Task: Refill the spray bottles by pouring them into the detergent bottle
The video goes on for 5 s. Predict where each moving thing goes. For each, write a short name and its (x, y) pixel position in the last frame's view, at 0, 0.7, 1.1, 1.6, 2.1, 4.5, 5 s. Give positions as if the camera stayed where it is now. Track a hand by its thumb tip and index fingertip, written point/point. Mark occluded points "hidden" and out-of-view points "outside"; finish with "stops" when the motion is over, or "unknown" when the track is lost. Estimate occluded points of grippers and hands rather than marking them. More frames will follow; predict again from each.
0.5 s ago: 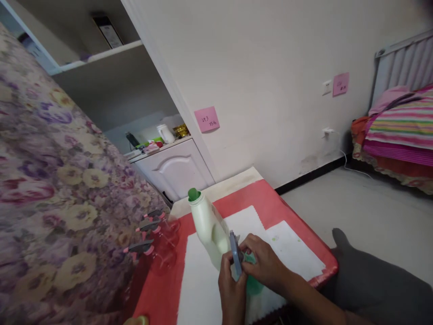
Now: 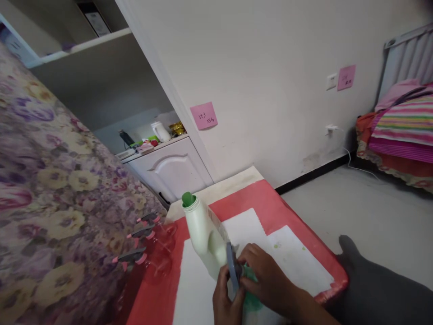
green translucent spray bottle: (250, 291) (249, 291) (250, 291) (250, 292) (249, 289) (247, 268) (249, 270)
left hand: (243, 278)/(235, 264) (236, 264)/(240, 262) stops
right hand: (248, 277)/(241, 271) (241, 277)/(241, 272) (244, 278)/(241, 272) (247, 280)/(241, 272) (247, 278)/(241, 270) (238, 282)/(238, 262) (240, 284)/(244, 265)

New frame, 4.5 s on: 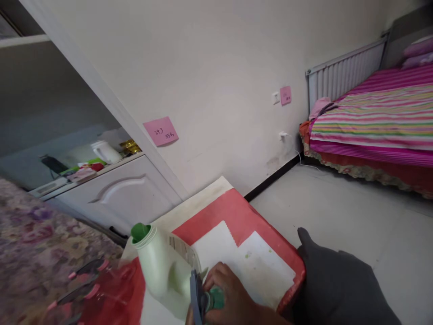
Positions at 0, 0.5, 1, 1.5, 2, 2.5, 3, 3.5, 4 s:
green translucent spray bottle: (216, 302) (218, 303) (225, 317) (226, 323) stops
gray and green spray trigger head: (197, 297) (198, 297) (204, 294) stops
right hand: (207, 324)/(206, 297) outside/(211, 300) (213, 315)/(215, 298) (215, 315)/(217, 300) (213, 315)/(210, 301) (216, 318)/(210, 305) (212, 317)/(212, 306) (214, 313)/(215, 299) (213, 324)/(213, 301)

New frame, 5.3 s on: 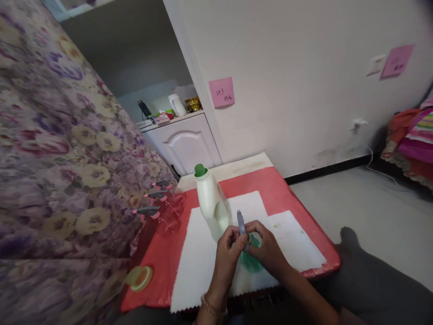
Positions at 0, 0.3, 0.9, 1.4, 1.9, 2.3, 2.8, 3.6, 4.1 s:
green translucent spray bottle: (252, 255) (252, 255) (252, 258) (253, 254) (254, 254) (254, 254) (253, 255) (231, 275) (159, 261)
gray and green spray trigger head: (242, 227) (241, 226) (241, 229) (242, 230) (243, 231) (242, 229) (241, 230) (217, 250) (138, 244)
left hand: (246, 235)/(244, 239) (246, 235)/(244, 238) (246, 235)/(244, 239) (238, 246)/(241, 238) (250, 263)/(240, 240) (259, 268)/(243, 237) (258, 268)/(244, 240) (233, 290)/(219, 252) (169, 258)/(154, 251)
right hand: (244, 243)/(246, 236) (244, 244)/(243, 236) (245, 245)/(244, 238) (255, 268)/(251, 233) unknown

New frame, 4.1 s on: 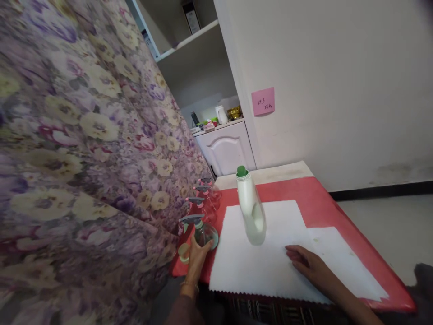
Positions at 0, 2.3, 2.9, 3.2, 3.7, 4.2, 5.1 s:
left hand: (211, 239)/(200, 230) (207, 240)/(191, 229) (214, 254)/(206, 240) (244, 265)/(243, 248) (246, 263)/(244, 248) (243, 265)/(243, 251) (239, 269)/(242, 258)
right hand: (293, 262)/(286, 250) (289, 266)/(282, 255) (275, 284)/(278, 286) (276, 282)/(275, 281) (291, 283)/(286, 277) (291, 317)/(291, 319) (289, 324)/outside

